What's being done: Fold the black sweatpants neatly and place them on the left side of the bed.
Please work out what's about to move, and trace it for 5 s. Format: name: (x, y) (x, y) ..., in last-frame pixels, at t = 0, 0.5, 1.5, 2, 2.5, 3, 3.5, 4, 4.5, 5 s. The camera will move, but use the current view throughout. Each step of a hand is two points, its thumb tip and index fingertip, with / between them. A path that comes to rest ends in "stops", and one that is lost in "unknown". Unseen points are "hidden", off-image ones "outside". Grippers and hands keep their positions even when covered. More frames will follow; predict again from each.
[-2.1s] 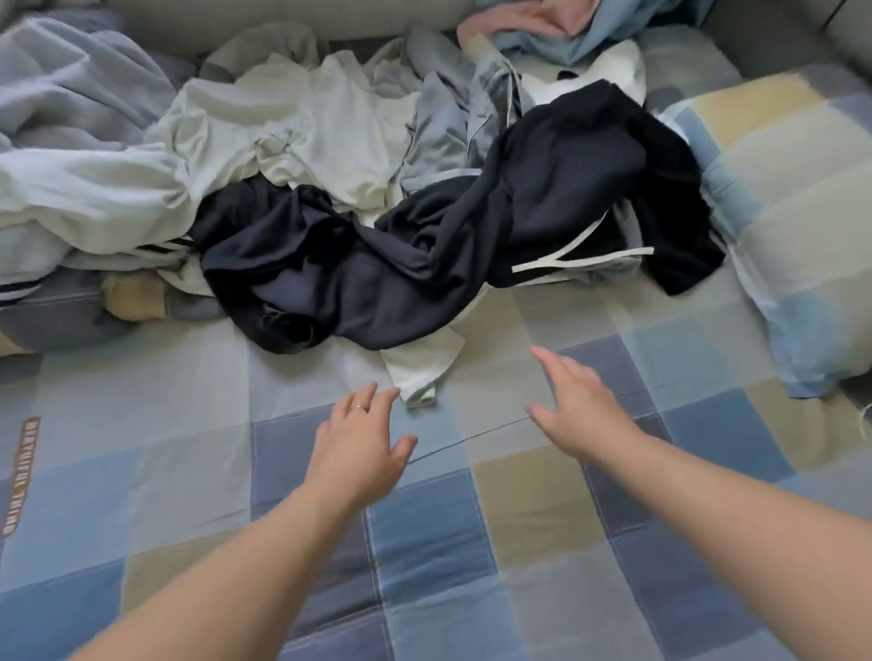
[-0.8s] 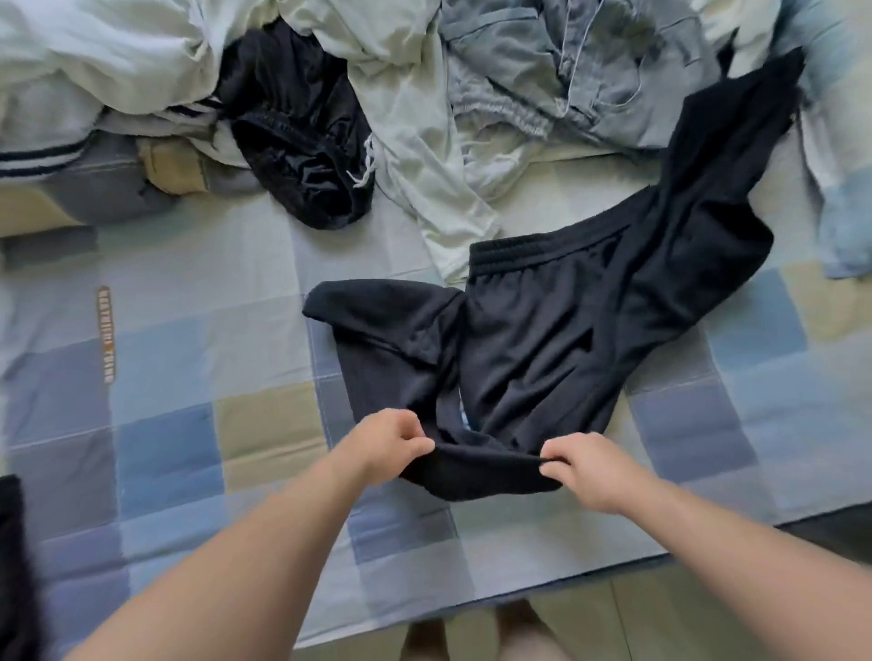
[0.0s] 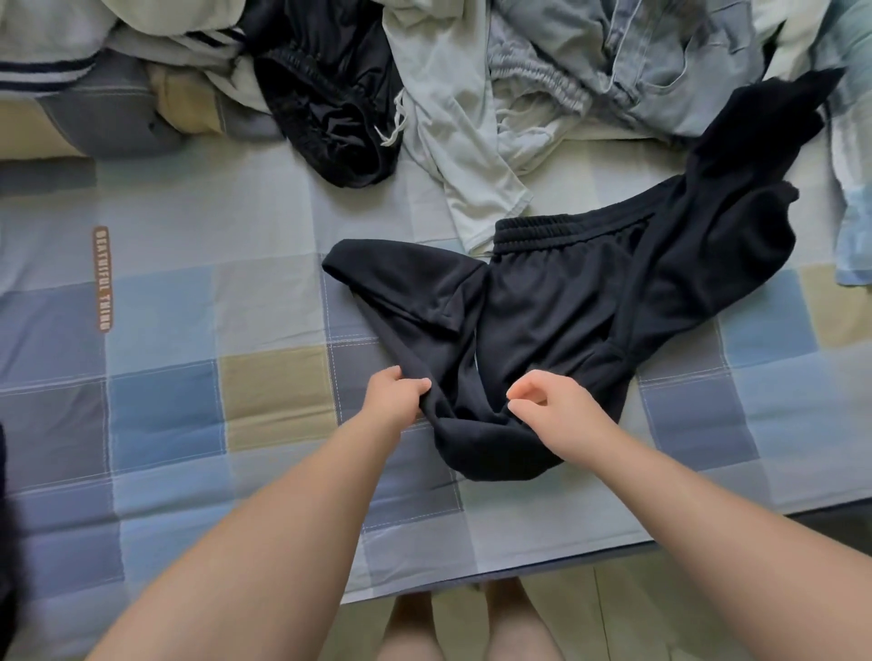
right hand: (513, 403)/(506, 397) (569, 431)/(531, 408) unknown

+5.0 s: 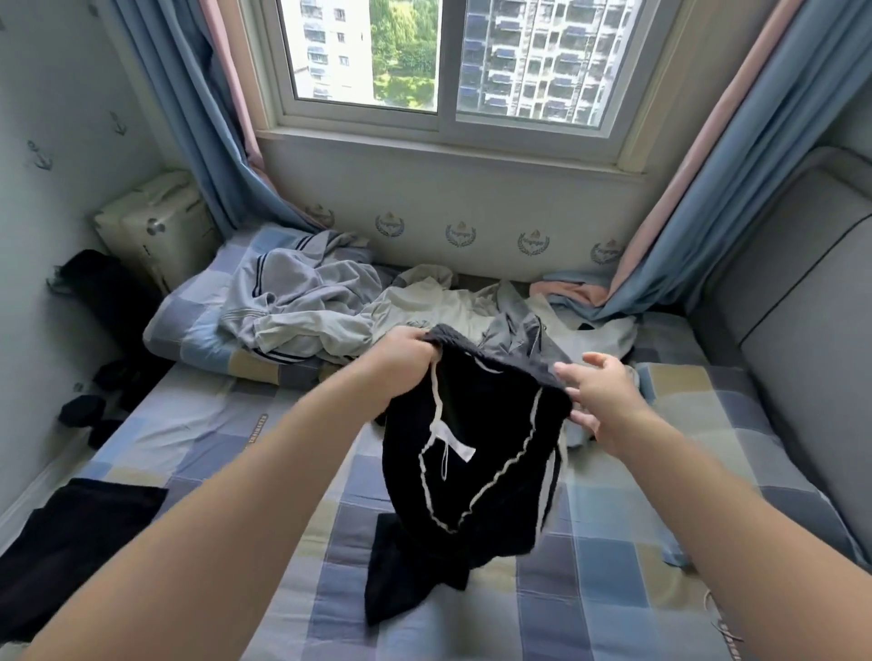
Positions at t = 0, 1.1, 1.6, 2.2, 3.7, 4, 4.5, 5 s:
black sweatpants with white drawstring: (463, 470) (456, 465) (444, 449) (424, 327) (179, 10) outside (81, 37) outside
left hand: (432, 360)/(438, 367) (340, 401)/(359, 395) (342, 324)/(349, 308) (222, 137)/(268, 155) outside outside outside unknown
right hand: (553, 364)/(573, 356) (624, 332)/(587, 316) (597, 367)/(571, 360) (621, 174)/(583, 157) outside outside outside unknown

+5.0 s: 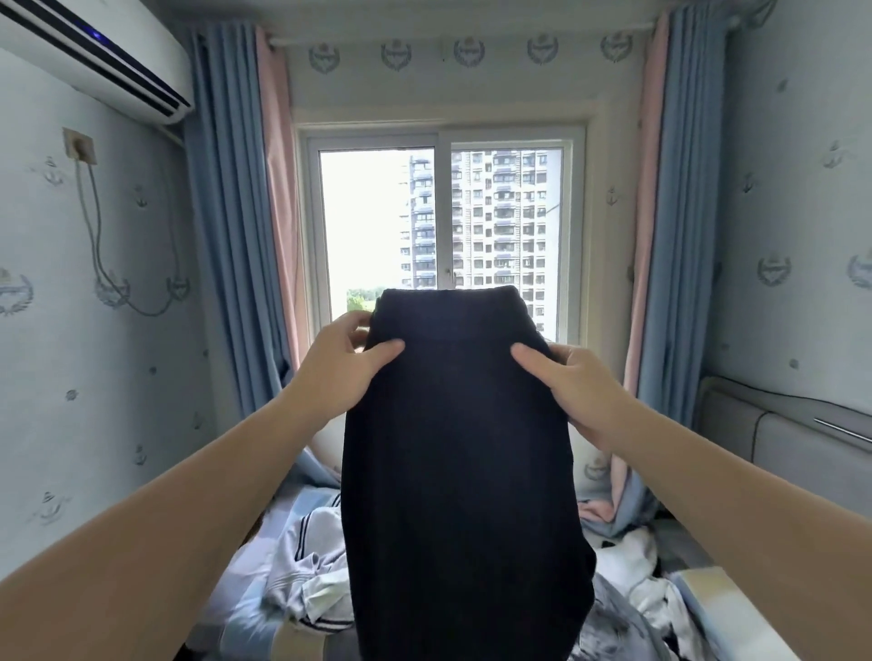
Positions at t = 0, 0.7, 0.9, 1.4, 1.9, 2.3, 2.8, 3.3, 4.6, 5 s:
black sweatpants with white drawstring: (461, 491) (440, 504) (409, 495) (378, 609) outside outside outside outside outside outside
left hand: (400, 338)/(393, 320) (383, 376)/(380, 366) (366, 412)/(363, 404) (361, 548)/(358, 545) (368, 659)/(363, 635) outside outside outside outside outside
right hand: (510, 349)/(503, 354) (473, 371)/(471, 383) (432, 402)/(433, 408) (402, 541)/(404, 549) (390, 642)/(404, 612) outside outside outside outside outside

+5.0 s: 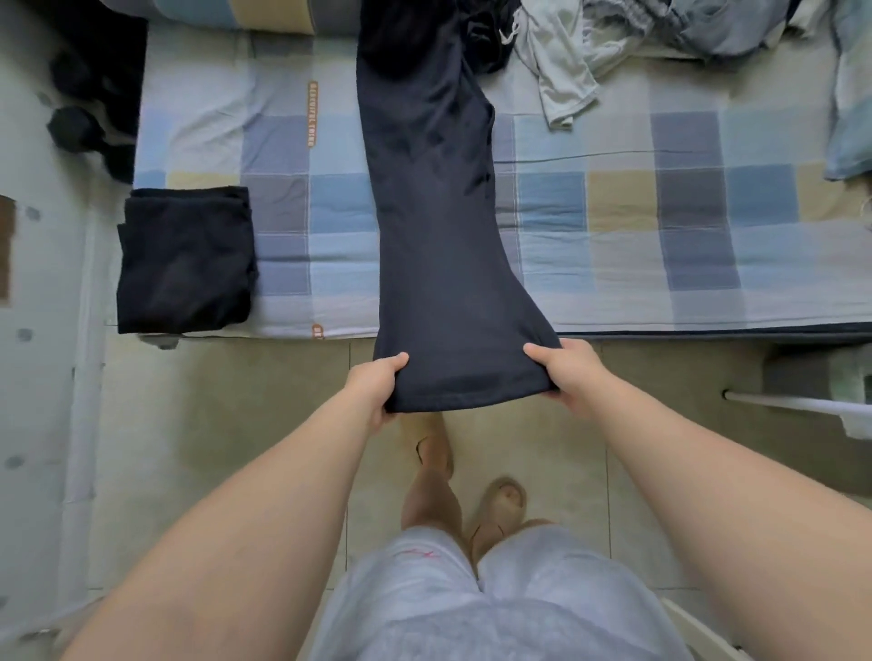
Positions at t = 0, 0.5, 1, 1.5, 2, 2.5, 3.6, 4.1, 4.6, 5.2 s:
black sweatpants with white drawstring: (436, 198) (476, 376) (496, 376) (435, 217) (431, 201) (433, 209) (435, 234) (428, 180) (432, 193) (435, 203)
left hand: (411, 357)/(401, 366) (451, 556)/(443, 557) (447, 498)/(448, 507) (359, 190)/(362, 202) (370, 101)/(380, 112) (387, 235)/(370, 244) (408, 320)/(401, 336) (373, 165)/(382, 171) (423, 196)/(413, 170) (391, 179)/(363, 185)
right hand: (523, 348)/(525, 344) (585, 529)/(587, 519) (613, 475)/(614, 471) (520, 166)/(525, 176) (476, 98)/(477, 106) (484, 229)/(506, 222) (491, 315)/(498, 319) (476, 140)/(474, 147) (441, 194)/(446, 166) (461, 171)/(480, 171)

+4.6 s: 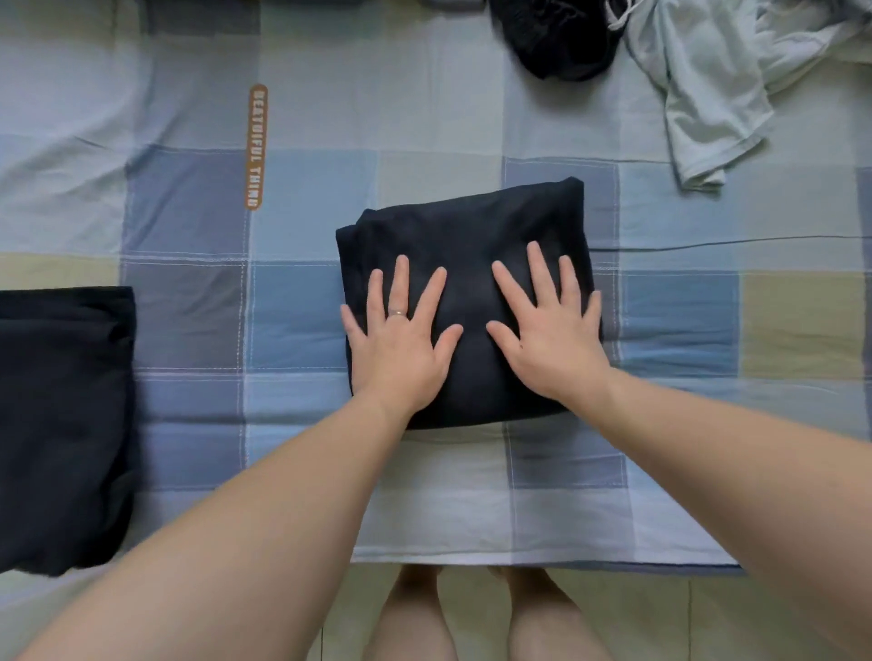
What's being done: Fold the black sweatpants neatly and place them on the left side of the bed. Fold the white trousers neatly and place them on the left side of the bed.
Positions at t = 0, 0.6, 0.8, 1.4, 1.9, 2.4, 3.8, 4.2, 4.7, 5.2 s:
black sweatpants with white drawstring: (467, 303) (470, 312) (470, 312) (289, 384) (12, 439) (37, 407) stops
white trousers: (708, 75) (708, 75) (708, 75) (708, 75) (708, 75) (708, 75) (708, 75) (708, 75) (708, 75) outside
left hand: (456, 326)/(437, 272) (395, 288)/(342, 286) (394, 289)/(383, 304) (42, 374)/(94, 382) outside outside (476, 259)/(403, 176) (834, 253)/(772, 177) (686, 153)/(659, 121) (726, 98)/(710, 127)
right hand: (490, 323)/(499, 266) (529, 277)/(557, 264) (524, 283)/(525, 287) (306, 368)/(336, 334) outside outside (795, 370)/(832, 237) outside (764, 175)/(789, 134) (736, 186)/(734, 169)

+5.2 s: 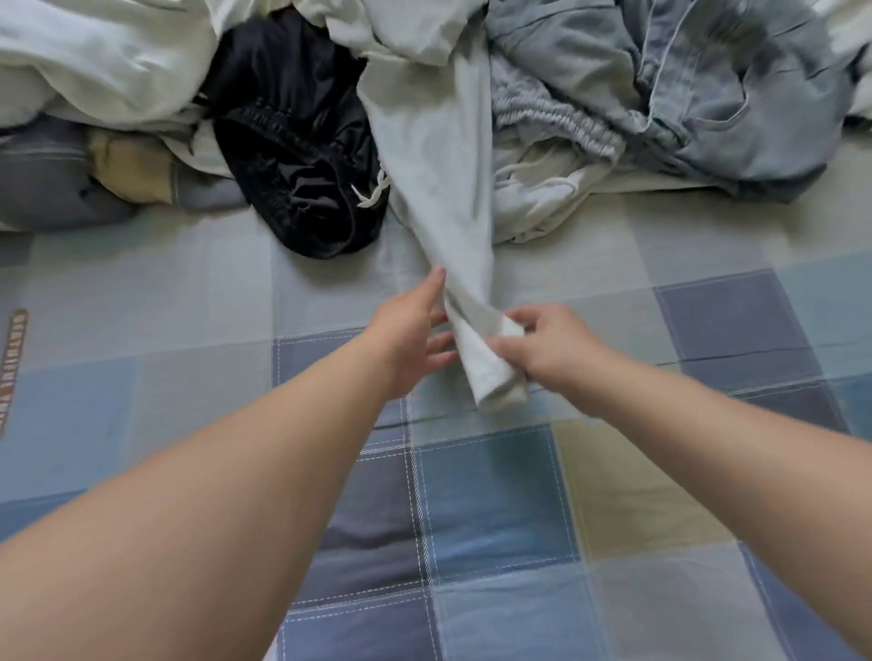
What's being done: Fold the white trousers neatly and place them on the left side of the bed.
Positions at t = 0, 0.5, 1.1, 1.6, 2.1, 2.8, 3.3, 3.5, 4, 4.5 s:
white trousers: (429, 123) (418, 120) (359, 90) (499, 439) (332, 189) hidden hidden hidden hidden hidden
left hand: (446, 269)/(458, 289) (501, 467)/(507, 490) unknown
right hand: (489, 348)/(483, 331) (544, 361)/(539, 387) unknown

